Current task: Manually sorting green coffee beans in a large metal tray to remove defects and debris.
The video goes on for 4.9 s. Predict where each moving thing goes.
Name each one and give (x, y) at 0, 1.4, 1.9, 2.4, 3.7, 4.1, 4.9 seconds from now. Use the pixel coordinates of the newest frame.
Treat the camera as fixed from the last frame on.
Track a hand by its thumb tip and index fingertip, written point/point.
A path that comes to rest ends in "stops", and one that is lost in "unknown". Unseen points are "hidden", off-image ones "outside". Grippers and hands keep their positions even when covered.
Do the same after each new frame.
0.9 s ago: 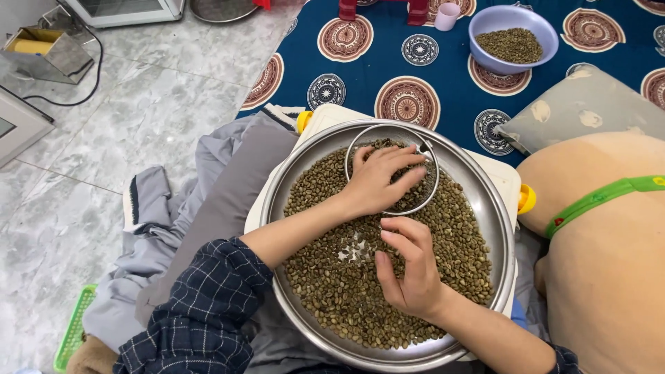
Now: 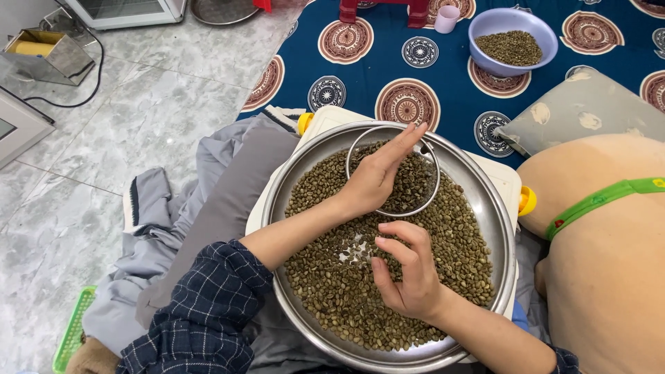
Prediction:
left hand: (397, 166)/(423, 129) (252, 239)/(280, 226) (247, 244)/(272, 230) (258, 236)/(285, 222) (334, 245)/(362, 232) (307, 250)/(304, 260) (290, 204)/(315, 185)
right hand: (373, 258)/(379, 240) (332, 252)/(335, 207) (308, 242)/(301, 208) (315, 239)/(323, 238) (306, 268)/(312, 271) (304, 275)/(311, 275) (338, 206)/(329, 201)

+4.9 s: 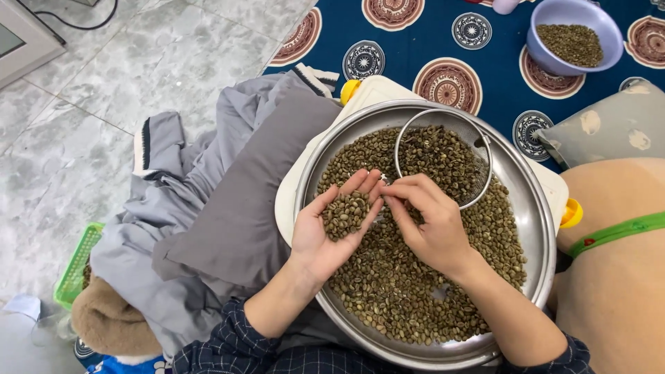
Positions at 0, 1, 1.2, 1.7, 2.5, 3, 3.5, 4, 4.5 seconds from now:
handful of green coffee beans: (345, 214) (348, 219) (349, 215) (349, 200) (352, 199) (355, 205) stops
left hand: (333, 184)/(362, 167) (338, 190)/(372, 173) (336, 185)/(368, 170) (334, 170)/(365, 153) (337, 168)/(370, 151) (342, 176)/(376, 159) stops
right hand: (390, 195)/(382, 188) (371, 209)/(368, 209) (385, 205)/(384, 204) (411, 193)/(393, 189) (381, 213)/(370, 203) (372, 219)/(362, 209) (387, 206)/(382, 205) (392, 208)/(373, 197) (384, 219)/(365, 213)

